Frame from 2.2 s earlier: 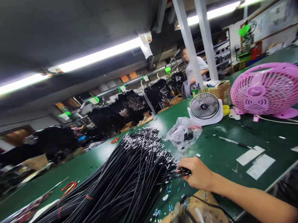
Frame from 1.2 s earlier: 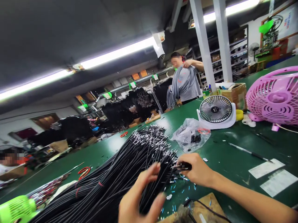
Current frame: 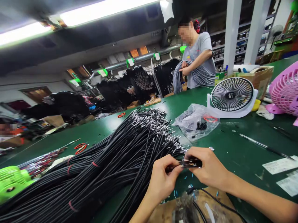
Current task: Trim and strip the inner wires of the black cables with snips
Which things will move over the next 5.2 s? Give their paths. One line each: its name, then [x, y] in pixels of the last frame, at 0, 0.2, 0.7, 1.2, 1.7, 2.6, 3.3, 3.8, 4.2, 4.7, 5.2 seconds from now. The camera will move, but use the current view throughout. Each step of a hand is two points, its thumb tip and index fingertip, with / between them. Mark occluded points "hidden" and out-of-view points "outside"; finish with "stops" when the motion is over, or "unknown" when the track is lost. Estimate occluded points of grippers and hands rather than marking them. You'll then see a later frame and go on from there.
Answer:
black snips: [192, 163] [196, 153] [195, 149] [195, 153] [195, 151] [194, 162] [195, 162] [198, 161] [199, 160] [202, 155] [194, 148]
black cable: [171, 167] [173, 166] [173, 163] [174, 167] [172, 165] [170, 165] [172, 165] [173, 163] [173, 163] [177, 167] [176, 163]
left hand: [184, 164]/[181, 171] [182, 159]/[183, 167] [180, 160]/[181, 167] [176, 165]/[180, 167] [170, 166]/[176, 165] [168, 167]/[172, 162] [170, 170]/[173, 163] [170, 167]/[174, 165] [176, 162]/[178, 176] [177, 169]/[179, 175] [177, 164]/[178, 170]
right hand: [190, 164]/[187, 165] [185, 155]/[186, 160] [181, 156]/[183, 156] [183, 153]/[193, 165] [187, 152]/[182, 151] [182, 161]/[176, 161] [181, 162]/[176, 164] [184, 159]/[179, 158] [186, 157]/[182, 159] [183, 158]/[188, 161] [182, 156]/[186, 157]

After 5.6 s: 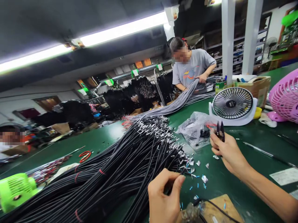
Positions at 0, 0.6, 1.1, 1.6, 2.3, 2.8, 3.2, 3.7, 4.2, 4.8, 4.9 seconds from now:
black snips: [220, 133] [205, 162] [203, 163] [204, 164] [202, 167] [203, 164] [198, 168] [201, 193] [201, 184] [200, 174] [200, 175]
black cable: [181, 174] [181, 174] [181, 175] [181, 175] [181, 176] [181, 177] [156, 163] [190, 202] hidden hidden hidden
left hand: [182, 176]/[183, 187] [183, 176]/[183, 189] [184, 176]/[183, 190] [183, 176]/[183, 191] [183, 176]/[184, 192] [184, 177]/[183, 190] [161, 165]/[161, 174] [178, 178]/[177, 170] [181, 176]/[184, 167] [179, 180]/[181, 168] [179, 180]/[183, 171]
right hand: [205, 135]/[202, 143] [190, 164]/[190, 168] [189, 169]/[188, 173] [190, 168]/[190, 173] [191, 175]/[191, 180] [191, 171]/[190, 174] [188, 177]/[187, 180] [197, 201]/[196, 208] unknown

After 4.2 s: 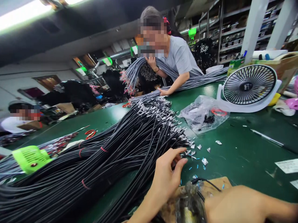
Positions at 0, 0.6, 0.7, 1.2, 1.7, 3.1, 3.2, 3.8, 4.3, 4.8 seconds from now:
black snips: [206, 168] [206, 158] [205, 159] [203, 155] [201, 159] [205, 160] [203, 169] [218, 138] [205, 157] [198, 158]
black cable: [179, 157] [179, 162] [180, 161] [182, 160] [177, 157] [184, 162] [184, 160] [182, 164] [181, 158] [178, 160]
left hand: [184, 158]/[188, 150] [182, 162]/[185, 151] [182, 162]/[186, 154] [183, 160]/[189, 166] [180, 157]/[184, 161] [182, 163]/[189, 165] [181, 162]/[187, 162] [189, 162]/[188, 175] [186, 163]/[186, 154] [179, 168]/[186, 177]

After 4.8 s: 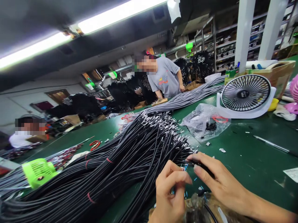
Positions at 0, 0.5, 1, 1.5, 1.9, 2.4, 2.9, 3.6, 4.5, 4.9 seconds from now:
black snips: [201, 167] [205, 173] [206, 170] [206, 173] [207, 166] [213, 135] [207, 171] [204, 176] [206, 172] [206, 177]
black cable: [182, 168] [180, 175] [180, 169] [179, 176] [186, 175] [185, 172] [185, 169] [184, 169] [184, 172] [186, 172]
left hand: [183, 178]/[190, 186] [180, 181]/[194, 183] [181, 172]/[183, 171] [185, 169]/[185, 186] [189, 174]/[191, 178] [187, 171]/[189, 177] [188, 170]/[191, 171] [189, 170]/[190, 174] [186, 174]/[190, 177] [191, 173]/[191, 182]
right hand: [195, 168]/[186, 158] [193, 171]/[187, 176] [193, 167]/[185, 166] [194, 171]/[186, 169] [192, 168]/[196, 170] [203, 141]/[204, 148] [197, 167]/[192, 168] [197, 170]/[190, 166] [203, 172]/[194, 172] [201, 171]/[191, 168]

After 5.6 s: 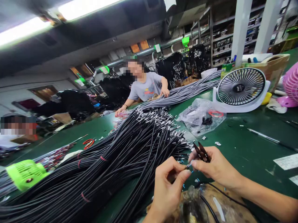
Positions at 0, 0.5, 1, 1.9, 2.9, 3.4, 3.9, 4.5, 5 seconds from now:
black snips: [202, 153] [208, 177] [204, 164] [200, 166] [208, 177] [204, 176] [201, 155] [202, 167] [202, 167]
black cable: [184, 168] [183, 166] [182, 166] [182, 166] [181, 167] [183, 169] [184, 172] [176, 169] [176, 169]
left hand: [189, 169]/[187, 179] [182, 169]/[187, 172] [183, 167]/[185, 169] [184, 167]/[185, 163] [183, 168]/[187, 166] [188, 169]/[188, 167] [187, 173]/[188, 177] [180, 169]/[181, 167] [179, 170]/[181, 169]
right hand: [191, 162]/[191, 165] [197, 165]/[191, 167] [195, 162]/[193, 165] [197, 167]/[189, 164] [196, 170]/[190, 170] [198, 167]/[191, 167] [191, 163]/[191, 167] [190, 165]/[181, 164] [189, 165]/[181, 169]

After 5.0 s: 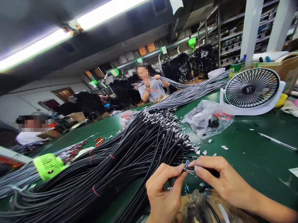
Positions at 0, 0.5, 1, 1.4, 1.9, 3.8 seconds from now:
left hand: [184, 173]/[185, 172] [183, 173]/[186, 174] [184, 172]/[186, 173] [184, 172]/[186, 173] [184, 172]/[186, 173] [188, 168]/[189, 166]
right hand: [194, 168]/[185, 172] [194, 168]/[185, 168] stops

